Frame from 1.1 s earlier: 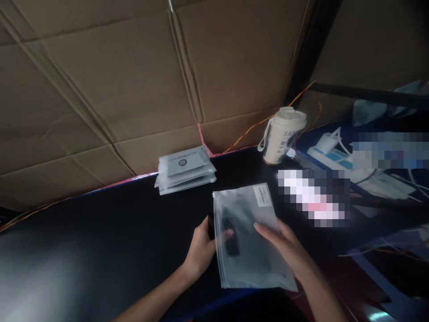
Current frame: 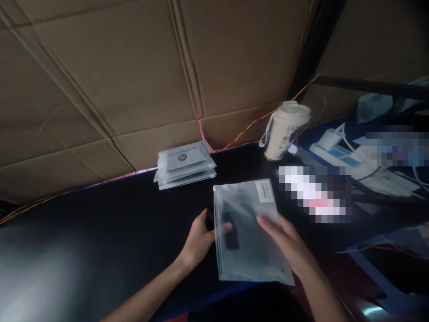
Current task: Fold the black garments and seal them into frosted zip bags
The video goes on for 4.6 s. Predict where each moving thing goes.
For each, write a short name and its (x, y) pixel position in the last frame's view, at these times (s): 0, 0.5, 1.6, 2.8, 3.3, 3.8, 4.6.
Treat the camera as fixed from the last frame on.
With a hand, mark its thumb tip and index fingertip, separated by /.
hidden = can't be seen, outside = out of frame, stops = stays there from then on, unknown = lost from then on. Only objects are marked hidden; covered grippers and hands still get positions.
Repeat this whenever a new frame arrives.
frosted zip bag: (251, 232) (270, 211) (266, 213) (266, 222) stops
black garment: (232, 233) (200, 221) (202, 239) (189, 238) (186, 213) (192, 249) (194, 250)
left hand: (231, 223)/(225, 215) (193, 213)/(178, 192) (165, 245)/(160, 235) (135, 234)/(135, 227) (136, 208)/(134, 207) (111, 303)/(121, 279) (195, 255)/(192, 219)
right hand: (259, 214)/(254, 209) (268, 192)/(272, 175) (252, 216)/(250, 194) (235, 206)/(233, 200) (231, 172)/(231, 178) (274, 273)/(272, 271) (259, 280)/(243, 254)

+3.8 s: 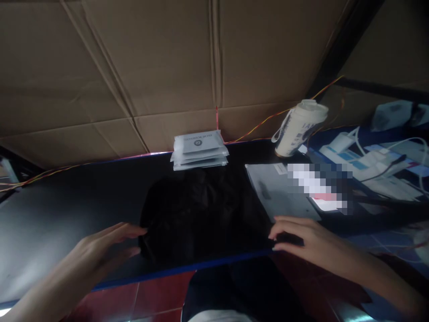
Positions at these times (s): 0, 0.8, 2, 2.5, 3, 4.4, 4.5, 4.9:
left hand: (136, 248)/(141, 234) (205, 225)/(203, 196) (212, 212)/(210, 194) unknown
right hand: (275, 244)/(274, 244) (261, 250)/(248, 229) (227, 206)/(227, 183) (242, 252)/(234, 212) (200, 201)/(199, 191) (158, 185)/(161, 178) (160, 189)/(160, 181) (154, 182)/(165, 185)

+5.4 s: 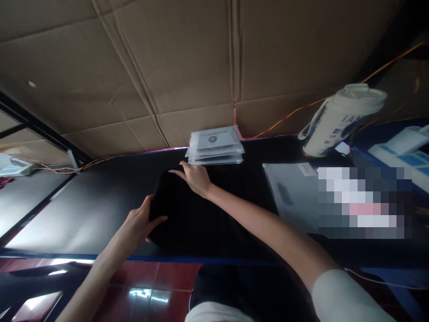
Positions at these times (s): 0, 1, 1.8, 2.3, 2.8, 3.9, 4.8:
black garment: (209, 219) (210, 219) (218, 223) (214, 221) (213, 216) (208, 205) (205, 201)
left hand: (168, 214)/(159, 201) (169, 180)/(163, 173) (199, 235)/(205, 222) (184, 213)/(184, 206) (171, 203)/(175, 196) (163, 196)/(162, 200) (162, 181)/(160, 184)
right hand: (171, 172)/(178, 167) (169, 176)/(178, 167) (177, 188)/(177, 188) (179, 192)/(180, 189) (266, 285)/(259, 255) (257, 175)/(260, 169) (263, 178)/(264, 168)

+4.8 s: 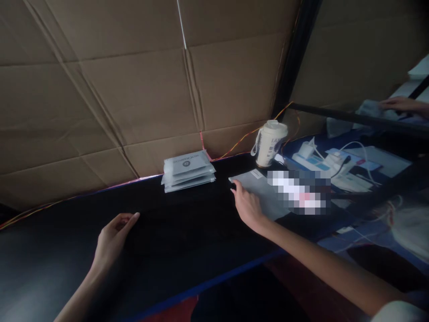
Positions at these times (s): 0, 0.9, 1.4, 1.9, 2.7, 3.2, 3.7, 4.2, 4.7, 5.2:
black garment: (189, 225) (187, 229) (184, 232) (184, 229) (217, 217) (215, 217) (218, 222) (217, 216) (201, 224) (205, 227)
left hand: (140, 216)/(136, 220) (137, 225)/(131, 231) (123, 246)/(121, 240) unknown
right hand: (235, 191)/(234, 182) (220, 213)/(222, 200) (217, 210)/(214, 198) (197, 224)/(193, 211) (225, 207)/(225, 206) (239, 207)/(240, 209) (250, 225)/(262, 232) (234, 215)/(236, 208) (205, 252)/(195, 247) (202, 272)/(195, 252)

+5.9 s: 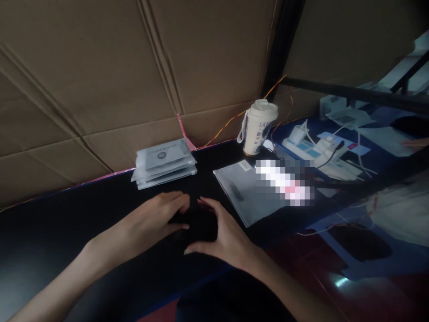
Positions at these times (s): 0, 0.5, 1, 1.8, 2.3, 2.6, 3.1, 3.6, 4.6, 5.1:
frosted zip bag: (247, 191) (247, 191) (249, 188) (231, 199) (226, 199) (228, 198) (225, 203) (224, 202) (229, 207) (229, 211)
black garment: (194, 224) (189, 225) (183, 228) (204, 230) (220, 232) (224, 235) (225, 244) (226, 230) (228, 213) (222, 218)
left hand: (182, 224)/(182, 221) (168, 234)/(193, 207) (172, 239)/(188, 214) unknown
right hand: (188, 248)/(200, 199) (208, 217)/(189, 215) (222, 200)/(228, 192) (232, 214)/(220, 218) (221, 220)/(220, 226) (223, 207)/(217, 211) (218, 211)/(209, 208) (257, 227)/(236, 218) (220, 219)/(205, 214) (220, 202)/(215, 202)

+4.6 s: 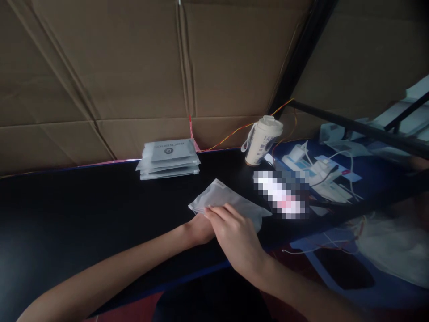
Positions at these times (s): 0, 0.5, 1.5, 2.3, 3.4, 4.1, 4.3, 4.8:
frosted zip bag: (228, 207) (228, 211) (228, 219) (231, 229) (232, 202) (231, 203) (235, 199) (233, 188)
black garment: (225, 215) (220, 216) (227, 219) (231, 227) (232, 202) (231, 201) (235, 198) (231, 188)
left hand: (224, 219)/(226, 228) (199, 216)/(198, 213) (196, 188)/(205, 195) (201, 187)/(203, 197) (223, 228)/(221, 235) (225, 228)/(221, 242) (224, 229)/(220, 244) (224, 232)/(222, 246)
right hand: (218, 217)/(204, 211) (220, 201)/(215, 201) (202, 214)/(202, 210) (199, 185)/(200, 192) (211, 192)/(221, 176) (219, 204)/(217, 185) (226, 203)/(221, 190) (211, 193)/(223, 182)

